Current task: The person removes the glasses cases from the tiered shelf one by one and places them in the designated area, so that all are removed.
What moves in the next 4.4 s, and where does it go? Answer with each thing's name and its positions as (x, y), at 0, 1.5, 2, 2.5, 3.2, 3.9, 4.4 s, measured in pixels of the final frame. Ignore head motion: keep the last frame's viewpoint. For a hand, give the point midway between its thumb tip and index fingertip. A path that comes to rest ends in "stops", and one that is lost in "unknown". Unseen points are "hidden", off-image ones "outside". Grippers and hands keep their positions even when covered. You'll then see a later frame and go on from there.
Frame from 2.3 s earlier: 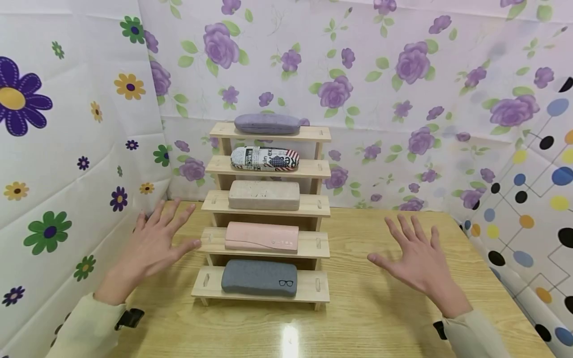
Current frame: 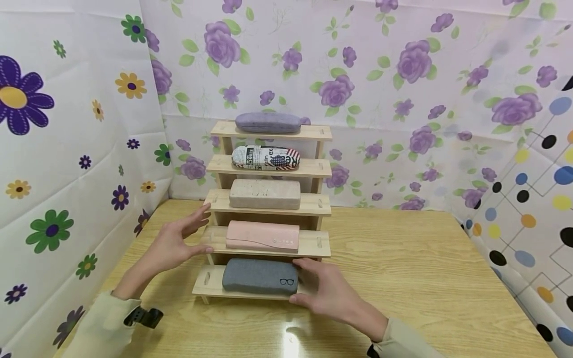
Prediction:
dark gray glasses case: (261, 276) (269, 279) (270, 279) (272, 279) (275, 281) (284, 277) (311, 261)
right hand: (288, 276) (283, 275) (279, 275) (280, 276) (282, 278) (293, 271) (320, 256)

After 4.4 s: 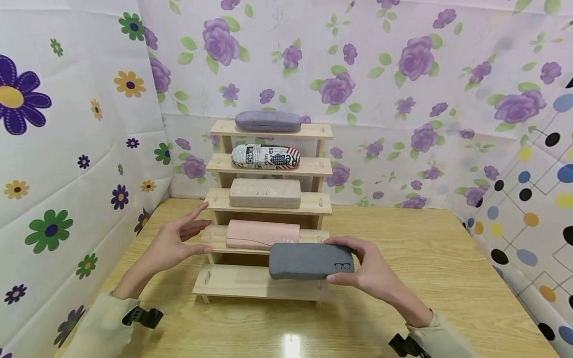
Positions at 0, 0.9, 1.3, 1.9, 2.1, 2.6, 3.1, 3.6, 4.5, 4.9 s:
dark gray glasses case: (312, 261) (372, 239) (383, 234) (378, 229) (375, 228) (374, 228) (373, 231) (371, 231) (369, 222) (368, 221)
right hand: (321, 256) (379, 234) (389, 230) (382, 225) (379, 225) (380, 224) (377, 228) (375, 227) (374, 219) (374, 218)

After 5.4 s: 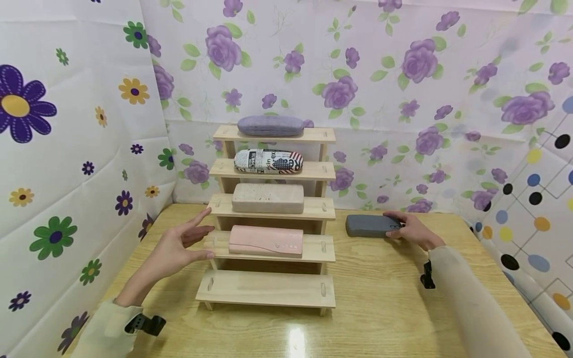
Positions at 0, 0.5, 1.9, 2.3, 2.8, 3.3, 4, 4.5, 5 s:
right hand: (379, 222) (388, 219) (351, 244) (325, 245) (296, 241) (285, 241) stops

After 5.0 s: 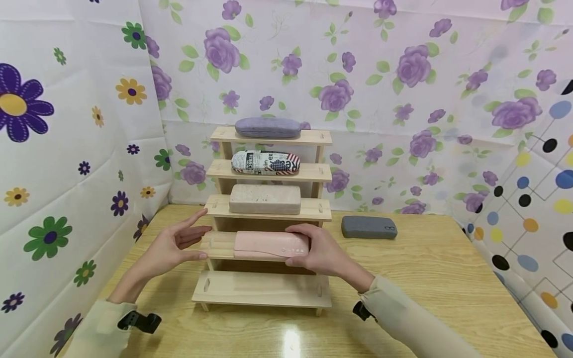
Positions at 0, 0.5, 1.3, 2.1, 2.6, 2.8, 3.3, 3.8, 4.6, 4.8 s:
pink glasses case: (271, 246) (272, 246) (274, 246) (286, 247) (301, 249) (308, 248) (327, 247) (351, 249) (384, 248) (383, 249)
right hand: (282, 245) (282, 244) (285, 241) (297, 242) (311, 243) (318, 243) (337, 242) (362, 244) (392, 242) (390, 243)

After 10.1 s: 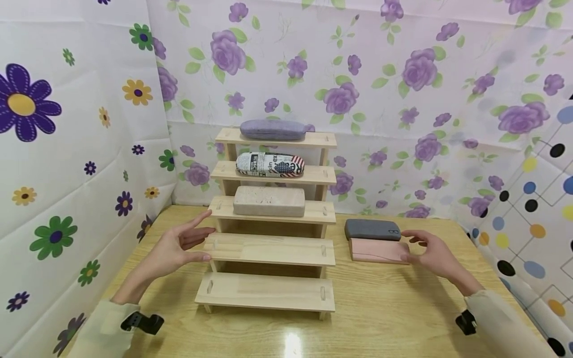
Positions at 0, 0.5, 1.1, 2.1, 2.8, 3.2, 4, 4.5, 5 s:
beige glasses case: (269, 202) (269, 202) (269, 202) (269, 202) (269, 201) (274, 203) (279, 206) stops
right hand: (394, 242) (375, 235) (358, 228) (301, 203) (292, 199) (294, 202) stops

